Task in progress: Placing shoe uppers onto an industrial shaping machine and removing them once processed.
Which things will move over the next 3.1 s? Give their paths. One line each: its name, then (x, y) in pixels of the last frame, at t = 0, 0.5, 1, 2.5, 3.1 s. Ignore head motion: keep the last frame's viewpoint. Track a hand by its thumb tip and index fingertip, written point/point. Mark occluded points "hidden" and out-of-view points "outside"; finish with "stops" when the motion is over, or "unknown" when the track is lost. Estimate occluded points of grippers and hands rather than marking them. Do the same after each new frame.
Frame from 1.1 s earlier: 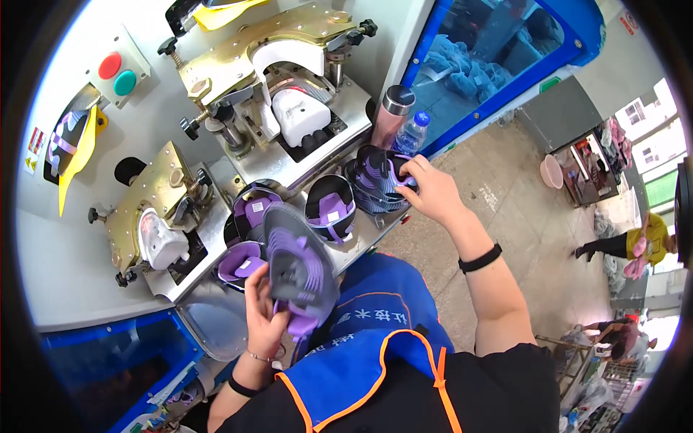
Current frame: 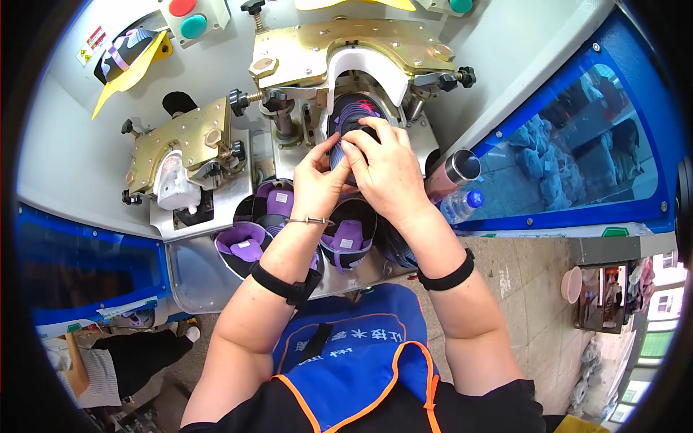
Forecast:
black and purple shoe upper: (353, 128) (354, 127) (355, 132) (352, 147) (352, 147)
black and purple shoe upper: (349, 233) (349, 233) (349, 233) (286, 246) (249, 276)
left hand: (353, 153)/(338, 135) (354, 151)/(338, 136) (359, 155)/(321, 154) (212, 242)/(254, 220) (199, 247)/(210, 240)
right hand: (350, 149)/(352, 137) (351, 146)/(353, 137) (355, 147)/(354, 133) (301, 286)/(301, 275) (261, 301)/(262, 290)

